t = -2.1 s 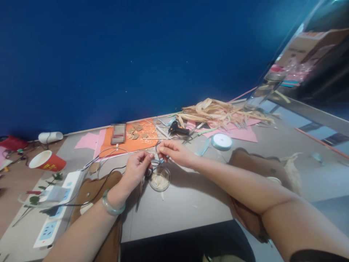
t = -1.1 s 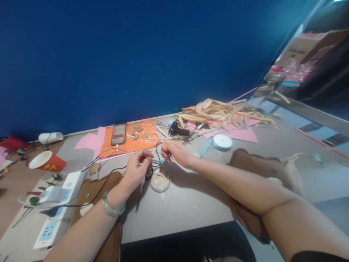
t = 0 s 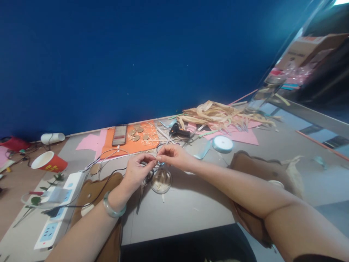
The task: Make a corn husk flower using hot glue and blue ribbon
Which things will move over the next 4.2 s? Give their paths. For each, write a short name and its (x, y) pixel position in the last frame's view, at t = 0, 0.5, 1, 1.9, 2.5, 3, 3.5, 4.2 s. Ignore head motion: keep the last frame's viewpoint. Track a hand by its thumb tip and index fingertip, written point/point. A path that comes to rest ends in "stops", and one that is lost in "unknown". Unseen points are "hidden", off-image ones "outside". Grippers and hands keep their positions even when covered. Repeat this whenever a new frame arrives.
smartphone: (120, 135) (120, 135) (120, 135) (120, 135) (120, 135) (120, 135) (121, 133) (113, 126)
left hand: (158, 160)/(156, 162) (157, 161)/(154, 166) (158, 162)/(155, 166) (157, 161)/(154, 165) (157, 161)/(155, 165) (154, 157)/(153, 156) (128, 142)/(121, 137) (122, 138)/(106, 132)
right hand: (156, 159)/(158, 159) (158, 162)/(162, 162) (158, 162)/(163, 162) (158, 160)/(163, 162) (156, 159)/(161, 161) (157, 160)/(161, 162) (161, 163)/(163, 171) (161, 164)/(163, 170)

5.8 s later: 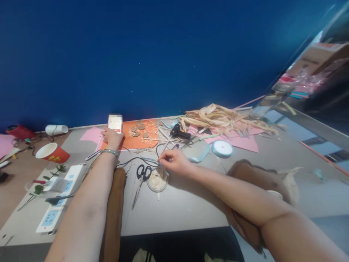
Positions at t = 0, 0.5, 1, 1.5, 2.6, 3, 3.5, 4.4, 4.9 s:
smartphone: (115, 124) (116, 131) stops
left hand: (124, 136)/(107, 128) (122, 140)/(111, 129) (158, 150)/(159, 147) (158, 160)/(156, 161) (162, 167)/(158, 169) (162, 166)/(158, 168) (159, 164)/(157, 165) (160, 166)/(163, 153) (152, 154)/(150, 147)
right hand: (160, 161)/(159, 164) (162, 152)/(160, 155) (165, 152)/(164, 151) (166, 156)/(164, 160) (162, 167)/(164, 168) (161, 165)/(164, 168) (162, 156)/(164, 162) (165, 167)/(154, 168) (171, 143)/(169, 127)

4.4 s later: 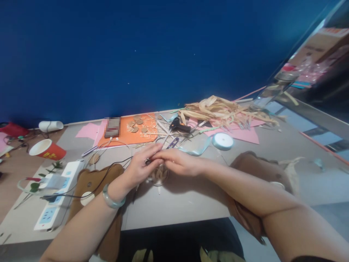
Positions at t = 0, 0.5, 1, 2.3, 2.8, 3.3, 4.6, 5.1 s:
black-handled scissors: (136, 190) (136, 190) (136, 190) (136, 190) (136, 190) (138, 186) (138, 182) (138, 182)
left hand: (160, 159)/(163, 146) (151, 148)/(149, 141) (158, 156)/(158, 153) (144, 156)/(149, 149) (150, 160)/(151, 157) (146, 163)/(151, 157) (147, 161)/(153, 159) (156, 151)/(156, 157)
right hand: (165, 160)/(154, 161) (171, 135)/(169, 119) (161, 158)/(157, 161) (164, 151)/(163, 152) (166, 149)/(161, 148) (162, 159)/(161, 159) (160, 167)/(160, 170) (158, 154)/(161, 155)

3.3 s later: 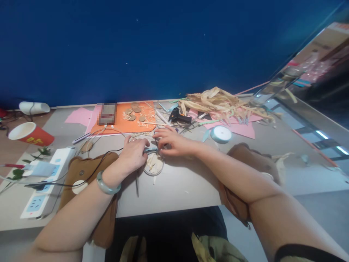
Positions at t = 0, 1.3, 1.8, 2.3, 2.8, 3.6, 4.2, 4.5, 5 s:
small corn husk piece: hidden hidden (153, 142) (154, 141) (150, 137) (156, 143) (135, 120) (133, 120) (136, 122)
left hand: (143, 153)/(149, 147) (145, 151)/(151, 149) (156, 141)/(155, 147) (154, 141)/(152, 137) (155, 139)/(151, 140) (160, 145)/(157, 146) (138, 126)/(137, 127) (137, 125)/(134, 125) (139, 127)/(136, 126)
right hand: (161, 149)/(160, 150) (158, 158)/(158, 160) (158, 144)/(160, 145) (156, 138)/(160, 142) (154, 140)/(157, 141) (157, 136)/(160, 138) (162, 132)/(161, 133) (165, 136)/(166, 138) (167, 136)/(166, 139)

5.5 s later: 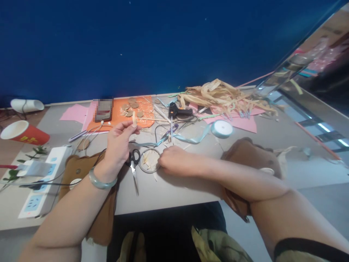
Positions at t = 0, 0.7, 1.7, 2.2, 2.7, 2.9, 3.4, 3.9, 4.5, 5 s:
small corn husk piece: (134, 119) (140, 122) (142, 123) stops
left hand: (136, 125)/(135, 123) (142, 127)/(140, 126) (144, 128)/(141, 128) stops
right hand: (165, 166)/(166, 167) (168, 152)/(167, 154) (168, 160)/(169, 163) (172, 149)/(170, 151) (198, 132)/(194, 133) (199, 130)/(195, 130) (200, 130)/(196, 129) (199, 123)/(196, 123) (167, 153)/(169, 157) (169, 150)/(169, 153)

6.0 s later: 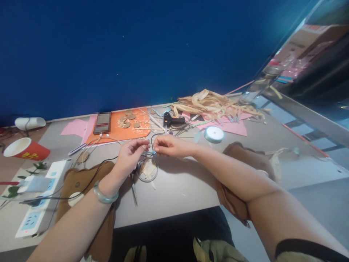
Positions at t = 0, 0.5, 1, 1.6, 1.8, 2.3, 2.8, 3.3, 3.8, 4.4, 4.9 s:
left hand: (149, 145)/(148, 143) (146, 143)/(145, 146) (147, 145)/(146, 145) (145, 143)/(145, 145) (146, 144)/(145, 146) (147, 145)/(145, 146) (145, 143)/(144, 144) (145, 143)/(142, 137) (151, 149)/(142, 137) (154, 150)/(152, 151) (147, 144)/(146, 145)
right hand: (156, 150)/(157, 151) (150, 149)/(152, 153) (148, 148)/(152, 153) (149, 152)/(150, 153) (150, 153)/(151, 154) (149, 152)/(152, 154) (148, 147)/(150, 151) (151, 143)/(154, 144) (149, 146)/(155, 146) (149, 147)/(156, 146) (147, 152)/(151, 154)

